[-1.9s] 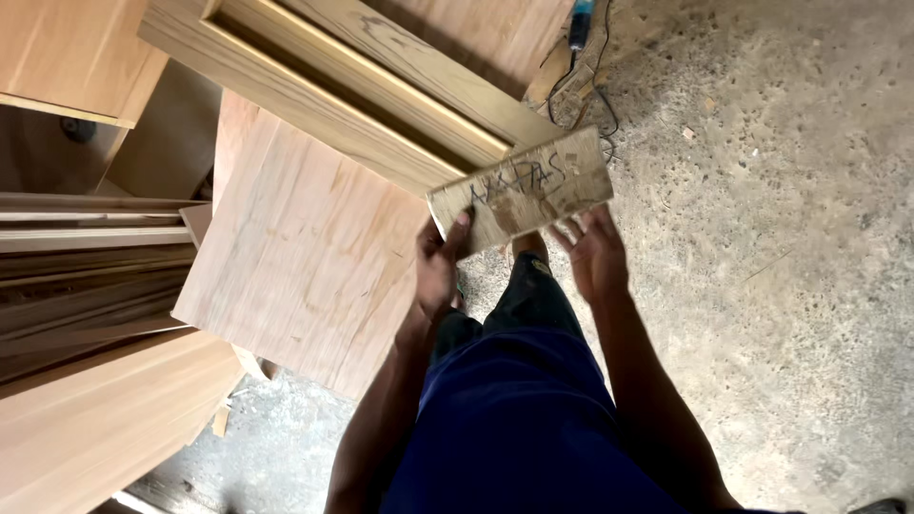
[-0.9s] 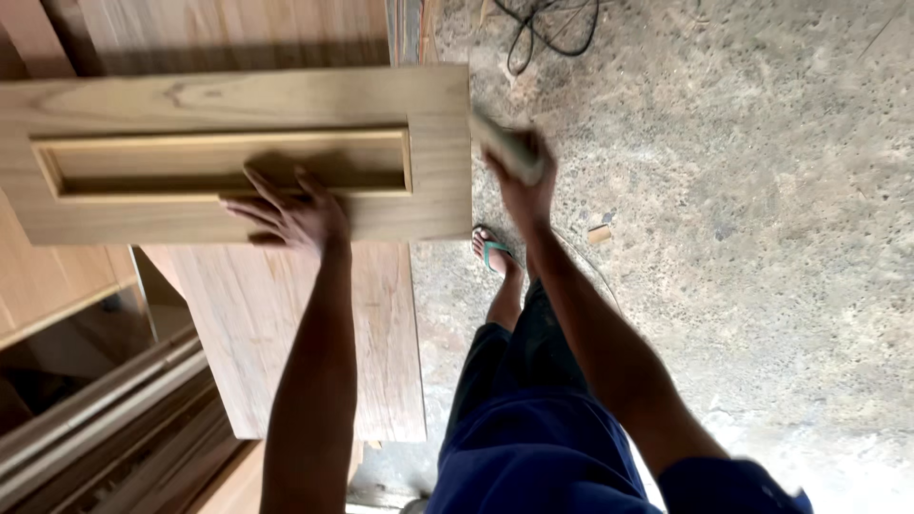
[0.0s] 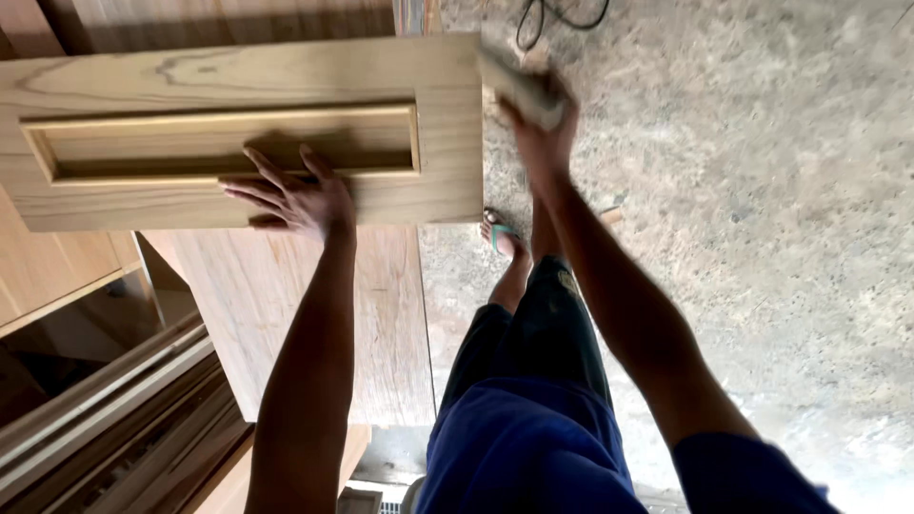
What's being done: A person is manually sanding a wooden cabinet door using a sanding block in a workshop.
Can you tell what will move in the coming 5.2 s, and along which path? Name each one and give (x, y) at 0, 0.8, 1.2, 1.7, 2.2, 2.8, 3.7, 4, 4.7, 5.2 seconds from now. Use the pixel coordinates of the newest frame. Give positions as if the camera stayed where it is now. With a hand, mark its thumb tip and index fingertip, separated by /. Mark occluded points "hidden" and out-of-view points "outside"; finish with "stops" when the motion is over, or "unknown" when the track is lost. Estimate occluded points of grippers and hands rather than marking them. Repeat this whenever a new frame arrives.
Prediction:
wooden sanding block: (517, 86) (518, 145) (515, 143) (513, 153) (513, 205) (517, 145) (519, 129) (522, 125) (538, 227) (515, 136)
wooden cabinet door with recessed panel: (228, 143) (237, 143) (235, 142) (236, 142) (233, 141) (227, 152) (225, 145) (229, 146) (242, 146) (250, 135)
right hand: (490, 106)/(514, 92) (495, 162)/(511, 151) (491, 163)/(505, 146) (487, 164)/(527, 156) (498, 200)/(515, 190) (506, 149)/(495, 140) (515, 140)/(505, 115) (512, 124)/(506, 99) (531, 248)/(530, 222) (484, 150)/(508, 121)

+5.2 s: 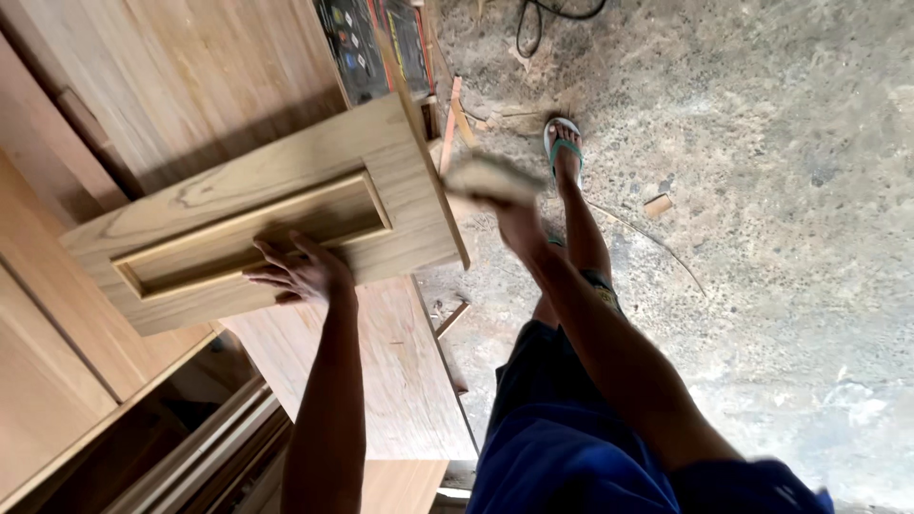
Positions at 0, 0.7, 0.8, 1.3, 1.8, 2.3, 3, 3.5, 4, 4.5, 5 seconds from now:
wooden sanding block: (493, 180) (461, 85) (479, 137) (499, 187) (487, 161) (515, 232) (417, 96) (405, 101) (435, 150) (460, 212) (473, 271)
wooden cabinet door with recessed panel: (257, 231) (253, 232) (253, 234) (253, 229) (256, 235) (258, 233) (251, 235) (245, 241) (236, 248) stops
right hand: (463, 201)/(483, 167) (430, 114)/(453, 75) (441, 144)/(457, 108) (449, 143)/(458, 122) (463, 186)/(473, 168) (500, 260)/(514, 236) (417, 133)/(430, 107) (386, 99)/(390, 103) (446, 156)/(414, 147) (468, 213)/(443, 218) (486, 278)/(463, 280)

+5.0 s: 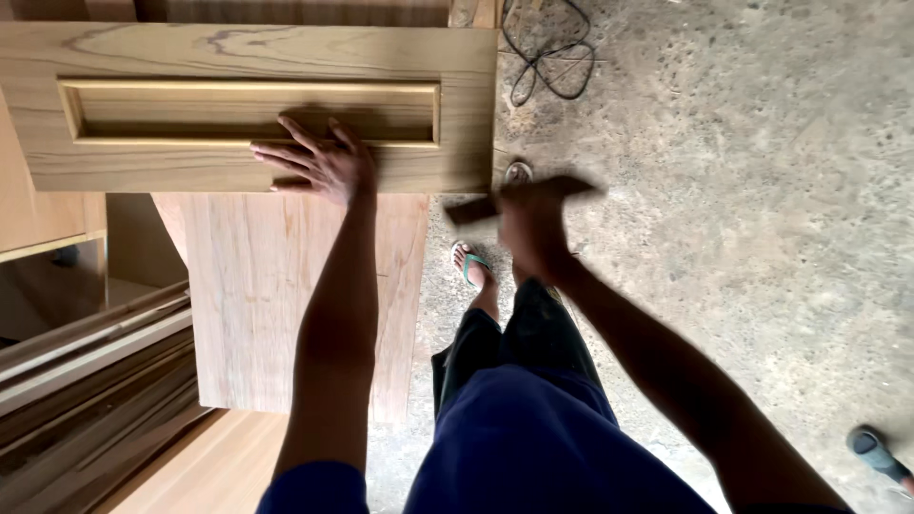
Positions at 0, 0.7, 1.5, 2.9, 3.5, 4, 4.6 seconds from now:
wooden sanding block: (520, 200) (639, 325) (630, 161) (569, 103) (550, 123) (536, 124) (506, 107)
wooden cabinet door with recessed panel: (254, 113) (277, 144) (282, 142) (283, 128) (283, 131) (276, 129) (277, 137)
left hand: (330, 122)/(282, 120) (436, 236)/(434, 179) (318, 100)/(263, 114) (313, 101)/(264, 111) (312, 103)/(266, 113) (307, 107)/(263, 118) (306, 110)/(262, 117)
right hand: (525, 211)/(512, 202) (627, 290)/(650, 270) (615, 148)/(607, 121) (541, 95)/(525, 73) (538, 100)/(522, 87) (517, 113)/(503, 97) (489, 96)/(476, 79)

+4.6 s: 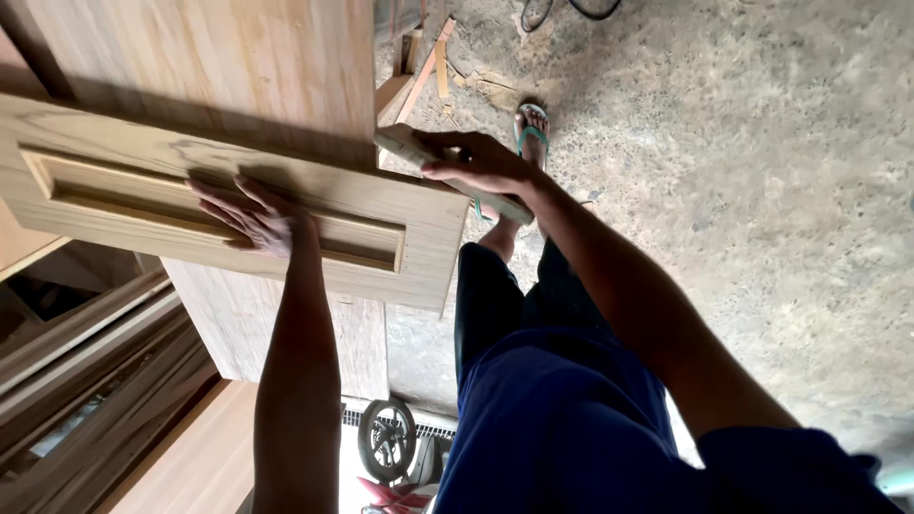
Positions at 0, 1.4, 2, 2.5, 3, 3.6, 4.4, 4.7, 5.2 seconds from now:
wooden sanding block: (453, 173) (544, 216) (495, 204) (517, 226) (489, 216) (699, 243) (569, 387) (529, 369) (605, 286)
wooden cabinet door with recessed panel: (213, 210) (237, 210) (223, 211) (218, 214) (216, 213) (219, 234) (234, 258) (254, 238) (329, 210)
left hand: (237, 177)/(195, 185) (468, 232)/(483, 218) (470, 230)/(471, 231) (354, 244)/(292, 216) (372, 243)/(299, 216) (444, 233)/(456, 215) (351, 328)/(338, 278) (369, 291)/(353, 256) (374, 220)/(339, 190)
right hand: (428, 171)/(421, 132) (518, 215)/(514, 160) (469, 212)/(460, 159) (485, 227)/(471, 176) (459, 228)/(450, 178) (709, 214)/(677, 216) (594, 385)/(564, 348) (546, 367)/(520, 342) (601, 283)/(634, 256)

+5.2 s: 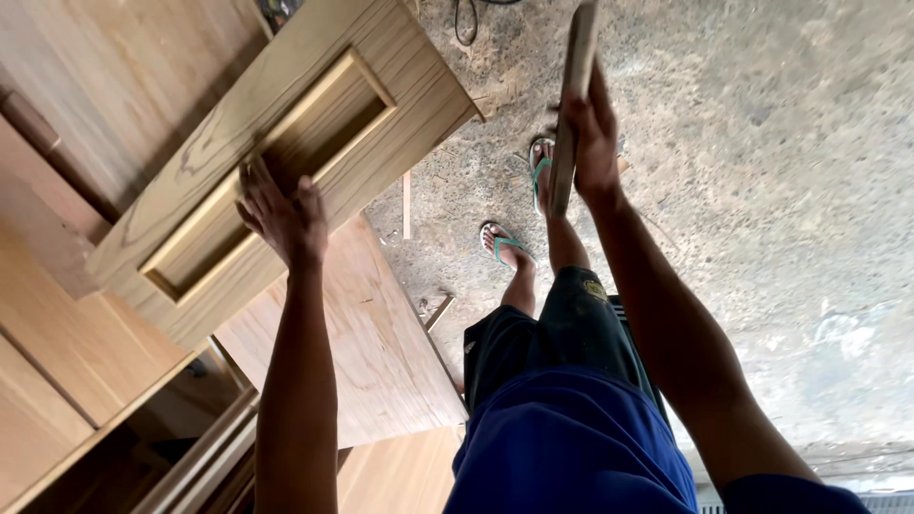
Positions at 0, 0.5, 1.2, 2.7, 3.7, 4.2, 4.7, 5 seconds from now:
wooden sanding block: (573, 109) (495, 217) (460, 182) (471, 192) (490, 211) (480, 178) (527, 193) (621, 115)
wooden cabinet door with recessed panel: (271, 174) (276, 157) (283, 161) (272, 170) (259, 169) (259, 161) (259, 174) (246, 209)
left hand: (326, 178)/(267, 147) (314, 174)/(280, 143) (321, 178)/(286, 147) (324, 177)/(288, 150) (351, 188)/(303, 148) (365, 199)/(305, 156) (367, 204)/(309, 154) (363, 230)/(307, 191)
right hand: (560, 102)/(581, 58) (481, 227)/(481, 208) (463, 167)/(504, 125) (459, 179)/(479, 165) (466, 197)/(474, 154) (519, 178)/(480, 175) (525, 178)/(518, 155) (626, 69)/(587, 97)

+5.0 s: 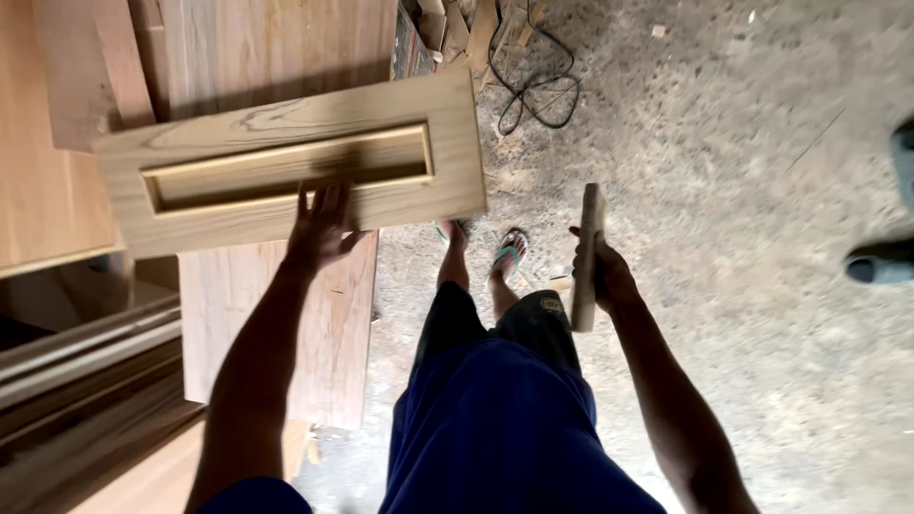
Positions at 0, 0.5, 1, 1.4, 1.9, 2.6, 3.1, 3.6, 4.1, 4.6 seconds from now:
wooden sanding block: (587, 257) (455, 184) (476, 193) (472, 185) (481, 208) (467, 268) (426, 242) (432, 184) (435, 191) (436, 233)
wooden cabinet door with recessed panel: (290, 168) (225, 187) (256, 182) (255, 184) (262, 193) (236, 192) (264, 186) (225, 178) (236, 176) (240, 176)
left hand: (368, 233)/(345, 183) (348, 228)/(327, 192) (340, 196)/(305, 164) (343, 195)/(304, 164) (344, 196)/(304, 167) (448, 236)/(437, 239) (286, 160)/(232, 163) (284, 157)/(233, 150) stops
right hand: (604, 231)/(571, 231) (455, 207)/(472, 196) (473, 195)/(468, 166) (462, 187)/(456, 154) (464, 206)/(464, 175) (432, 290)/(473, 198) (405, 243)/(448, 192) (421, 168)/(459, 133) (425, 176)/(463, 141) (421, 209)/(452, 171)

